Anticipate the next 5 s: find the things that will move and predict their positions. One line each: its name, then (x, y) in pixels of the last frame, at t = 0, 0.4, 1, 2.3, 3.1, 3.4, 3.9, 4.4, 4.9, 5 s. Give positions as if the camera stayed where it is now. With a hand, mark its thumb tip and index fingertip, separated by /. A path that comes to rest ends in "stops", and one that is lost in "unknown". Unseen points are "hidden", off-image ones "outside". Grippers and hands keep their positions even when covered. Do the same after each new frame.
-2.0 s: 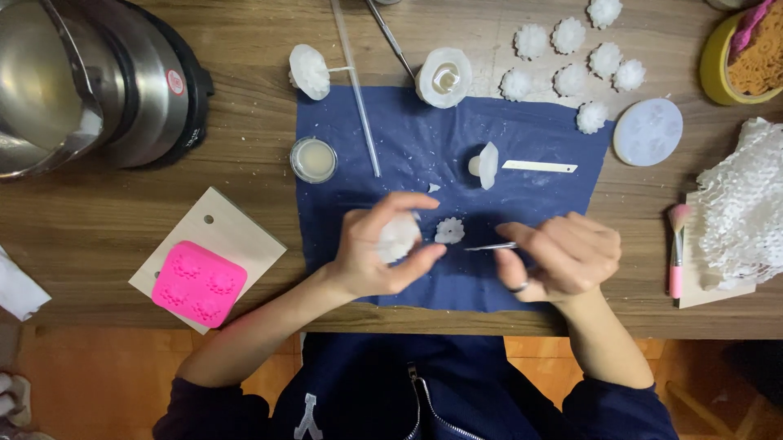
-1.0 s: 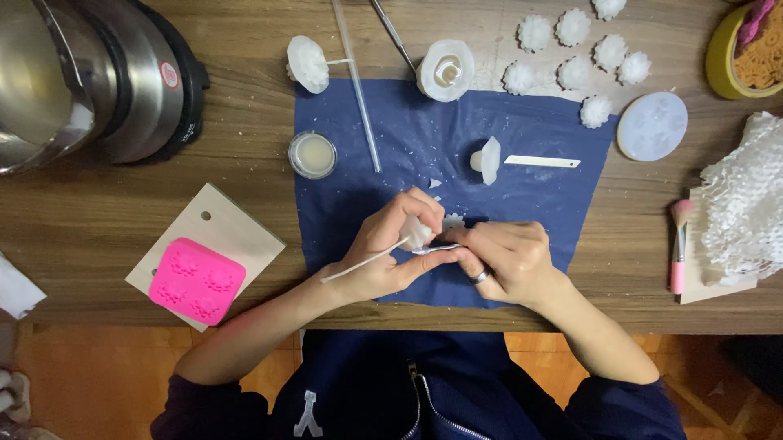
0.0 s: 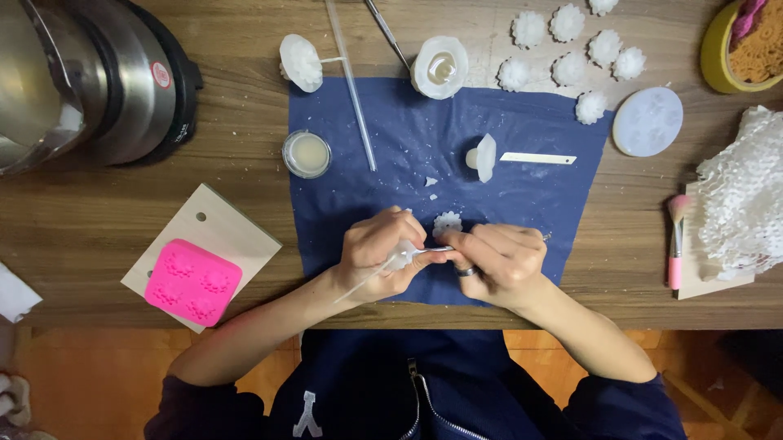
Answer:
white wax candle with long wick: (401, 254) (399, 254) (385, 237) (436, 230) (418, 217) (421, 211) (417, 216) (431, 229) (422, 228) (416, 231)
thin metal sculpting tool: (477, 246) (480, 241) (502, 230) (494, 250) (500, 222) (487, 231) (493, 229) (488, 232) (490, 239) (490, 240)
left hand: (445, 250)/(419, 250) (441, 242)/(413, 251) (434, 232)/(429, 208) (443, 245)/(464, 210) (403, 214)/(440, 190) (409, 225)/(433, 174) (413, 229)/(435, 183) (441, 248)/(452, 200) (457, 285)/(453, 214) (456, 263)/(442, 219)
right hand: (446, 252)/(445, 246) (444, 243)/(442, 239) (461, 236)/(466, 223) (467, 238)/(463, 232) (460, 225)/(460, 202) (465, 235)/(456, 227) (468, 236)/(462, 231) (458, 238)/(459, 243) (459, 244)/(464, 249) (457, 246)/(462, 252)

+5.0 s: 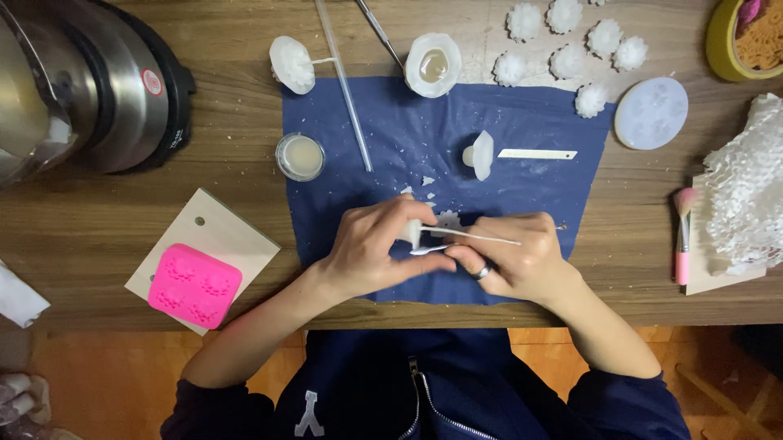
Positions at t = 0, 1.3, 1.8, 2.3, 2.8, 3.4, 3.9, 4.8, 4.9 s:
white wax candle with long wick: (411, 232) (398, 236) (413, 215) (410, 221) (411, 218) (413, 241) (402, 241) (394, 248) (395, 244)
thin metal sculpting tool: (487, 240) (495, 252) (494, 237) (482, 239) (482, 241) (476, 254) (485, 247) (497, 234) (500, 233)
left hand: (452, 263)/(436, 220) (444, 247)/(409, 235) (420, 219)/(429, 188) (414, 232)/(424, 200) (435, 260)/(436, 201) (448, 257)/(431, 237) (439, 249)/(418, 241) (436, 246)/(417, 243) (425, 232)/(415, 246)
right hand: (452, 247)/(458, 252) (461, 251)/(452, 229) (461, 234)/(449, 228) (455, 239)/(427, 224) (444, 242)/(426, 222) (449, 257)/(439, 253) (460, 270)/(444, 235) (458, 235)/(453, 219) (459, 238)/(454, 220)

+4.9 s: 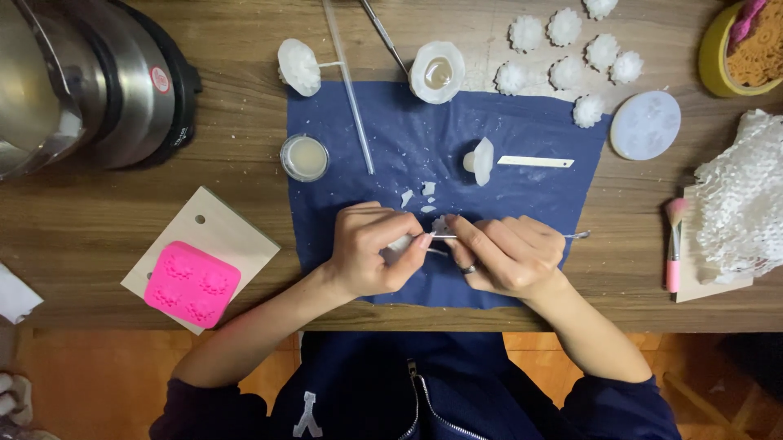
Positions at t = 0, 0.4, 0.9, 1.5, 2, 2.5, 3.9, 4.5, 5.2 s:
white wax candle with long wick: (398, 246) (400, 234) (400, 224) (404, 255) (396, 264) (373, 229) (416, 220) (406, 235) (408, 249)
thin metal sculpting tool: (500, 237) (517, 212) (474, 239) (472, 262) (468, 260) (498, 233) (490, 241) (478, 244) (479, 249)
left hand: (428, 234)/(417, 248) (423, 227)/(423, 241) (441, 255)/(413, 218) (443, 266)/(422, 247) (435, 257)/(414, 254) (414, 212)/(408, 208) (427, 225)/(447, 209) (443, 259)/(426, 230) (442, 260)/(425, 245)
right hand: (460, 241)/(455, 224) (486, 208)/(484, 188) (445, 246)/(445, 231) (447, 263)/(439, 272) (444, 262)/(431, 265) (468, 233)/(465, 223) (468, 244)/(464, 234) (452, 256)/(461, 257) (452, 256)/(454, 250)

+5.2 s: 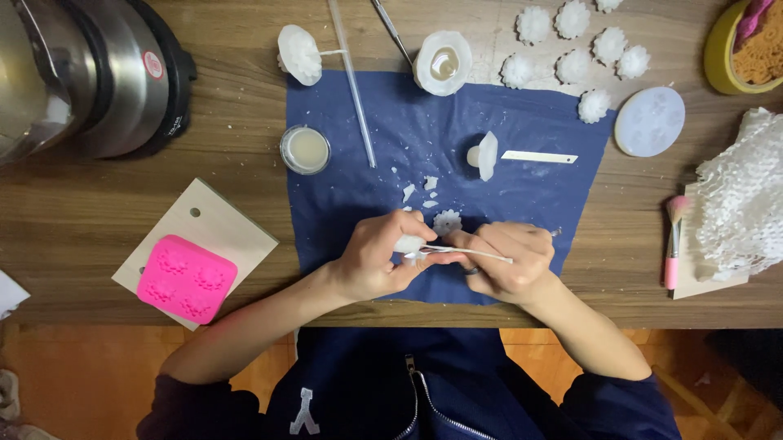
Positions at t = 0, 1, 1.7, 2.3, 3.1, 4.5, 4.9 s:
white wax candle with long wick: (410, 244) (405, 219) (409, 232) (404, 242) (406, 210) (410, 231) (384, 219)
thin metal sculpting tool: (482, 244) (483, 236) (481, 240) (483, 237) (486, 233) (493, 239) (507, 223)
left hand: (444, 256)/(427, 241) (443, 242)/(423, 211) (439, 248)/(419, 220) (440, 248)/(425, 235) (442, 238)/(417, 201) (446, 237)/(415, 223) (425, 214)/(426, 200)
right hand: (455, 252)/(457, 246) (452, 243)/(455, 241) (450, 246)/(457, 242) (458, 244)/(460, 237) (454, 237)/(460, 232) (467, 238)/(467, 232) (468, 220)/(474, 213)

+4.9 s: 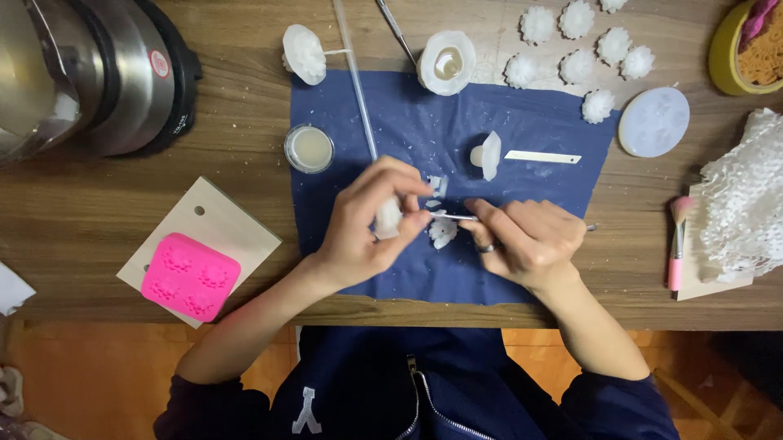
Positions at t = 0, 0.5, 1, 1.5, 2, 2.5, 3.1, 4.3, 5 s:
white wax candle with long wick: (388, 218) (377, 216) (413, 205) (424, 217) (435, 236) (428, 238) (432, 217) (391, 221) (381, 200)
thin metal sculpting tool: (510, 222) (510, 230) (498, 228) (474, 247) (488, 256) (490, 258) hidden (493, 239) (497, 239)
left hand: (429, 212)/(430, 198) (423, 204)/(423, 197) (419, 214)/(428, 188) (437, 245)/(458, 199) (441, 257)/(468, 212) (450, 269)/(457, 210) (450, 229)/(451, 197) (433, 210)/(443, 208) (433, 216)/(427, 219)
right hand: (471, 219)/(478, 212) (465, 233)/(470, 219) (467, 229)/(462, 215) (457, 241)/(428, 222) (480, 258)/(452, 237) (461, 258)/(436, 247) (471, 237)/(442, 222) (469, 233)/(449, 200) (475, 234)/(442, 218)

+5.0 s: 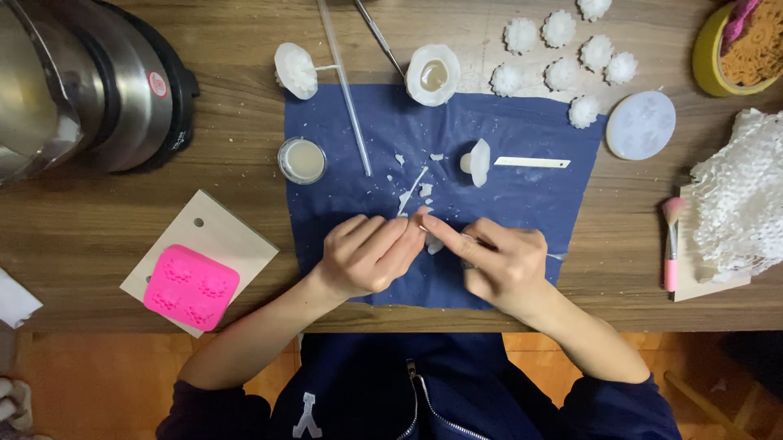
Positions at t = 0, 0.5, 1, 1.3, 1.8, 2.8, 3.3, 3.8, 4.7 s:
white wax candle with long wick: (371, 209) (364, 194) (419, 242) (427, 236) (417, 209) (415, 205) (413, 226) (415, 249) (412, 267)
thin metal sculpting tool: (487, 244) (505, 231) (491, 257) (507, 265) (521, 247) (501, 239) (490, 256) (508, 267) (525, 287)
left hand: (422, 223)/(417, 226) (376, 195)/(395, 157) (418, 249)/(441, 240) (431, 253)/(447, 221) (412, 232)/(439, 209) (423, 227)/(429, 182) (435, 243)/(434, 208) (438, 270)/(442, 242) (425, 288)/(426, 262)
right hand: (466, 240)/(432, 226) (485, 236)/(455, 206) (458, 259)/(446, 224) (464, 252)/(457, 245) (463, 275)/(472, 255) (480, 231)/(462, 222) (464, 248)/(447, 234) (467, 258)/(452, 251) (462, 277)/(468, 258)

